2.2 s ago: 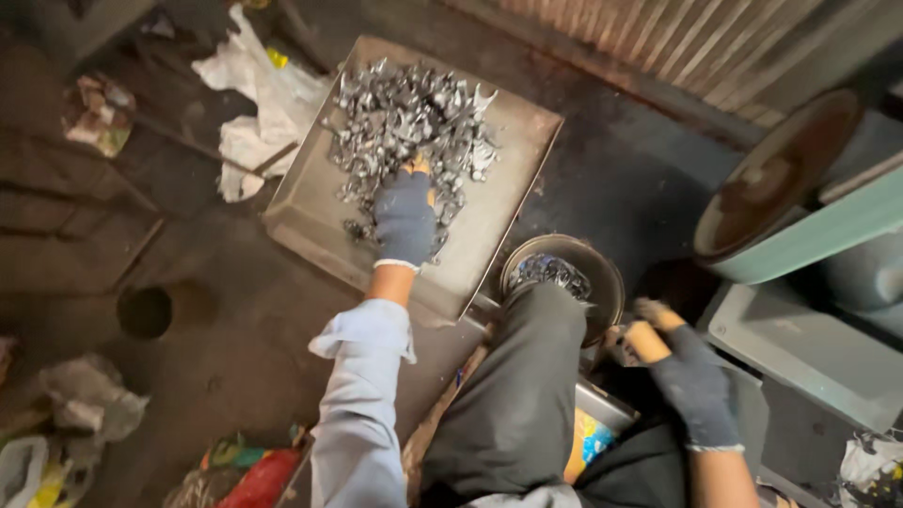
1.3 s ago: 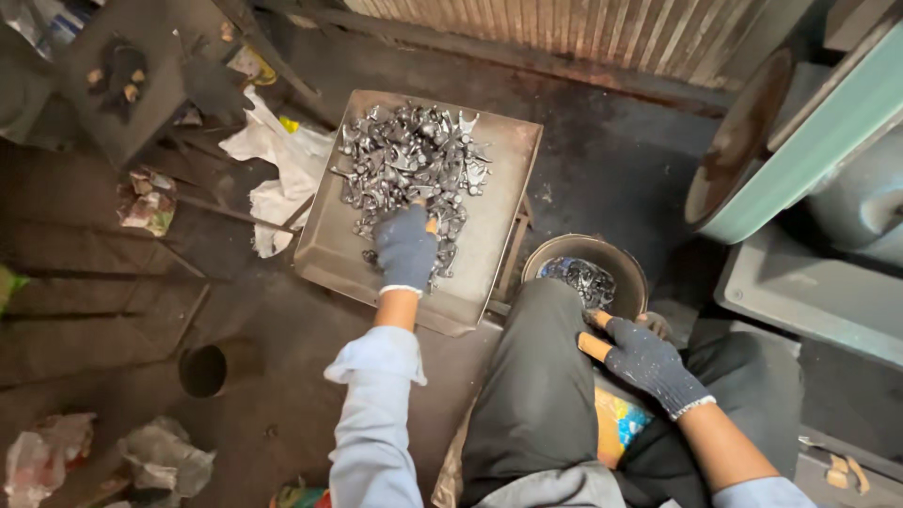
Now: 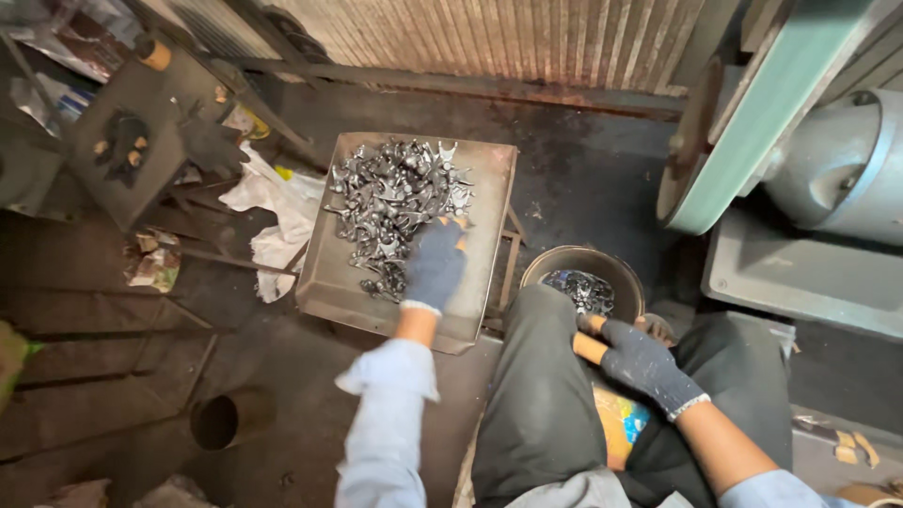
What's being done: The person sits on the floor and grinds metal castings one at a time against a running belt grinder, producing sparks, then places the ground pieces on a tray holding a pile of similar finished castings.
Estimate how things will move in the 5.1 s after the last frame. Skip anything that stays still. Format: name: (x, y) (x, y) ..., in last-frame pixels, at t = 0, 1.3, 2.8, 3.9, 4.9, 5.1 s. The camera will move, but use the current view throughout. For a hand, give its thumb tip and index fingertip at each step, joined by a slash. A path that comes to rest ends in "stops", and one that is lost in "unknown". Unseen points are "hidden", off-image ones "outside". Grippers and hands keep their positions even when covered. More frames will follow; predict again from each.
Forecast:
forked metal casting: hidden (689, 254) (666, 254) (662, 252) (705, 256) (719, 286)
left hand: (459, 237)/(463, 230) (683, 263)/(680, 261) (666, 269)/(653, 266) (657, 256)/(655, 253) (707, 264)/(699, 260) (701, 293)/(705, 279)
right hand: (582, 344)/(584, 323) (695, 262)/(696, 248) (683, 247)/(660, 253) (672, 255)/(661, 266) (721, 266)/(701, 261) (712, 301)/(715, 275)

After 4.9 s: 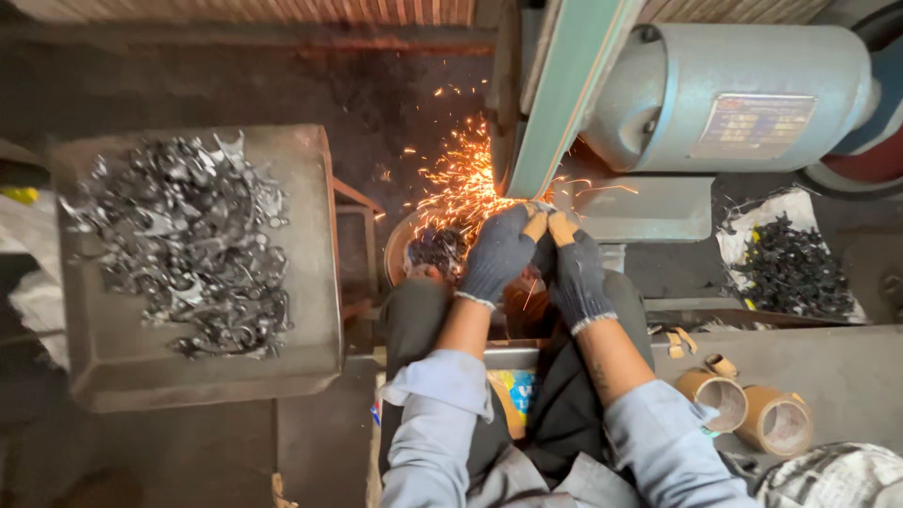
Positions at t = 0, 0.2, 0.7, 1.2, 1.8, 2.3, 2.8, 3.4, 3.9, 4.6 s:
forked metal casting: (540, 207) (558, 243) (553, 318) (515, 212) (520, 211) (492, 215) (569, 217) (541, 256) (519, 233) (529, 228)
left hand: (543, 215)/(536, 211) (545, 255)/(545, 240) (537, 330)/(540, 312) (512, 231)/(521, 223) (518, 232)/(535, 224) (491, 226)/(487, 215) (550, 235)/(546, 223) (540, 290)/(536, 246) (521, 253)/(526, 227) (536, 257)/(536, 240)
right hand: (556, 216)/(537, 212) (555, 260)/(552, 231) (549, 338)/(553, 288) (518, 218)/(504, 226) (512, 213)/(516, 224) (503, 217)/(504, 231) (578, 231)/(577, 206) (544, 307)/(559, 230) (511, 253)/(507, 219) (525, 256)/(515, 218)

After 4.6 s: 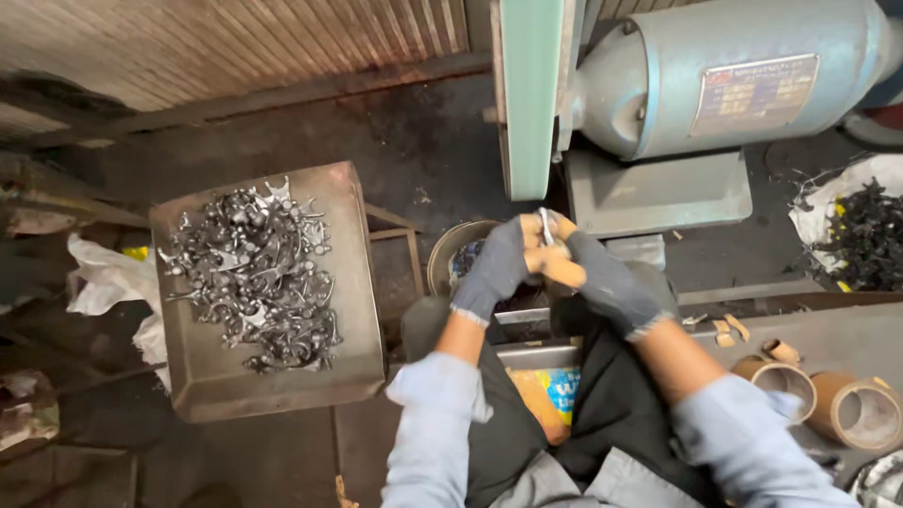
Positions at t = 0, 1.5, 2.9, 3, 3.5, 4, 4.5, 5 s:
forked metal casting: hidden hidden hidden hidden (491, 265) (523, 237) (535, 213) (544, 207)
left hand: (554, 256)/(555, 239) (563, 263)/(565, 273) (340, 267)/(331, 267) (341, 268)/(327, 266) (497, 279)/(473, 259) (522, 256)/(512, 260) (528, 224)/(535, 225) (544, 217)/(546, 211)
right hand: (544, 256)/(534, 221) (572, 232)/(554, 235) (551, 255)/(551, 233) (511, 286)/(510, 256) (502, 285)/(500, 248) (536, 240)/(517, 246) (543, 224)/(542, 223) (553, 208)/(546, 214)

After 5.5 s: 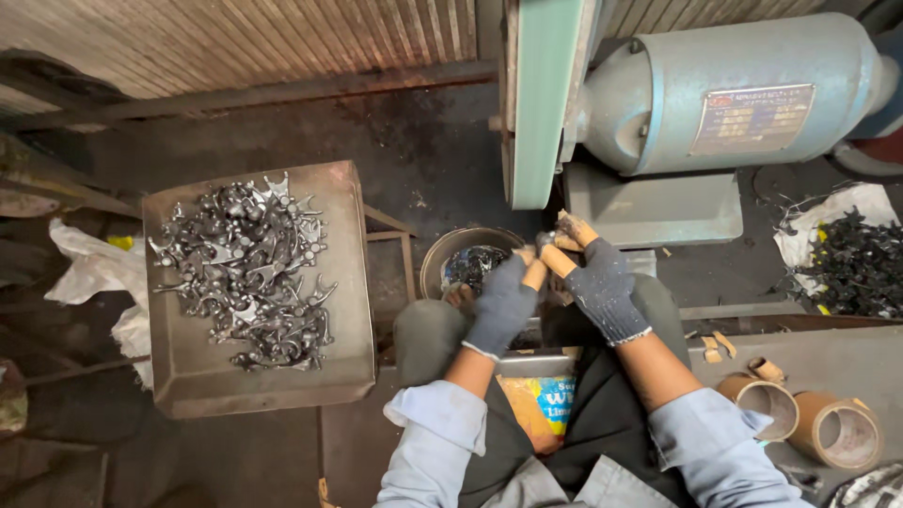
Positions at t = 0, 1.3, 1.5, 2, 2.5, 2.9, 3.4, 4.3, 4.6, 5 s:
forked metal casting: (550, 240) (543, 216) (541, 216) (519, 222) (533, 221) (549, 220) (552, 238) (539, 243) (537, 263) (535, 224)
left hand: (543, 262)/(536, 251) (531, 237)/(554, 236) (529, 235)/(551, 233) (520, 230)/(526, 224) (531, 228)/(528, 229) (548, 230)/(542, 230) (549, 255)/(543, 234) (536, 254)/(541, 235) (562, 302)/(545, 255) (540, 239)/(547, 232)
right hand: (548, 248)/(559, 222) (531, 223)/(538, 225) (526, 220)/(534, 229) (530, 220)/(525, 228) (543, 220)/(530, 228) (562, 220)/(549, 226) (560, 250)/(553, 234) (524, 266)/(528, 239) (543, 280)/(528, 269) (530, 258)/(524, 236)

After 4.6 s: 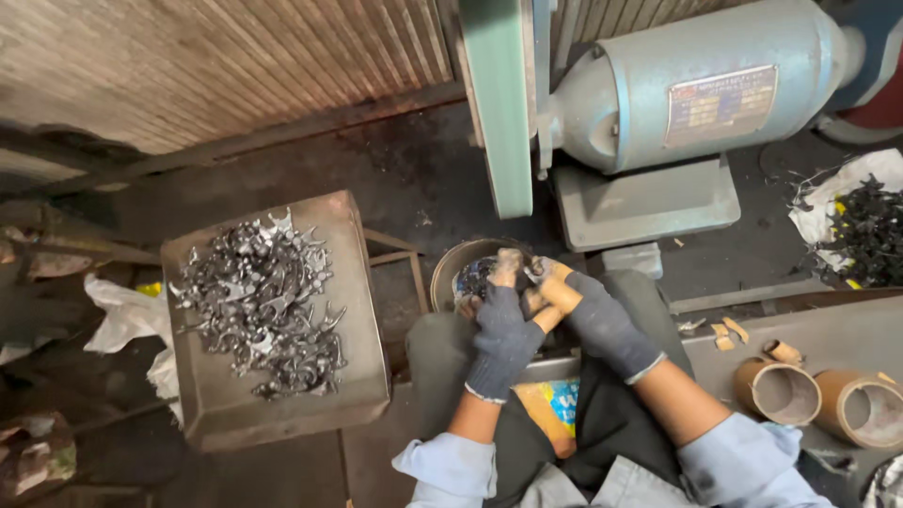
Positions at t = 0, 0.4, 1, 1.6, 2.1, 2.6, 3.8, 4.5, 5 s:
forked metal casting: (531, 270) (527, 232) (530, 250) (551, 235) (554, 220) hidden hidden hidden hidden
forked metal casting: hidden hidden hidden hidden hidden (400, 281) (529, 225) (537, 241) (525, 229)
left hand: (559, 305)/(536, 261) (535, 246)/(542, 238) (547, 296)/(538, 252) (546, 255)/(553, 264) (521, 249)/(513, 242) (423, 296)/(405, 281) (527, 235)/(524, 235) (537, 264)/(529, 250) (532, 240)/(529, 237)
right hand: (538, 285)/(524, 276) (525, 265)/(518, 245) (530, 264)/(515, 256) (557, 232)/(547, 240) (573, 209)/(566, 205) (493, 309)/(489, 286) (541, 228)/(532, 230) (537, 247)/(544, 220) (527, 227)/(534, 229)

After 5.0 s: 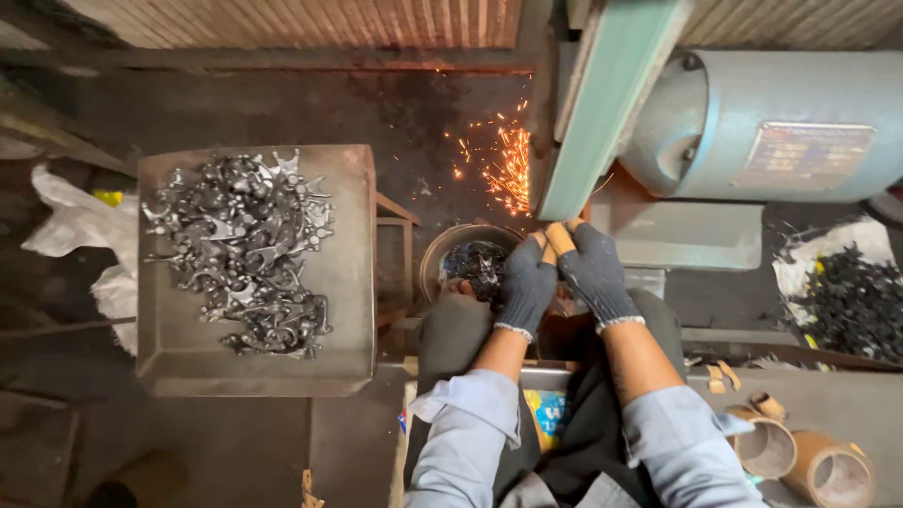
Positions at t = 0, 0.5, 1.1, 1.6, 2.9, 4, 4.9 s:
forked metal casting: (547, 230) (547, 240) (537, 224) (567, 228) (549, 234) stops
left hand: (550, 242)/(547, 238) (547, 250)/(547, 243) (535, 232)/(534, 228) (564, 235)/(560, 234) (552, 241)/(559, 243) (544, 235)/(555, 239) (553, 256)/(552, 257)
right hand: (554, 230)/(558, 232) (558, 239)/(544, 229) (550, 229)/(537, 239) (578, 227)/(567, 239) (537, 246)/(529, 241) (536, 255)/(546, 250) (556, 227)/(549, 240)

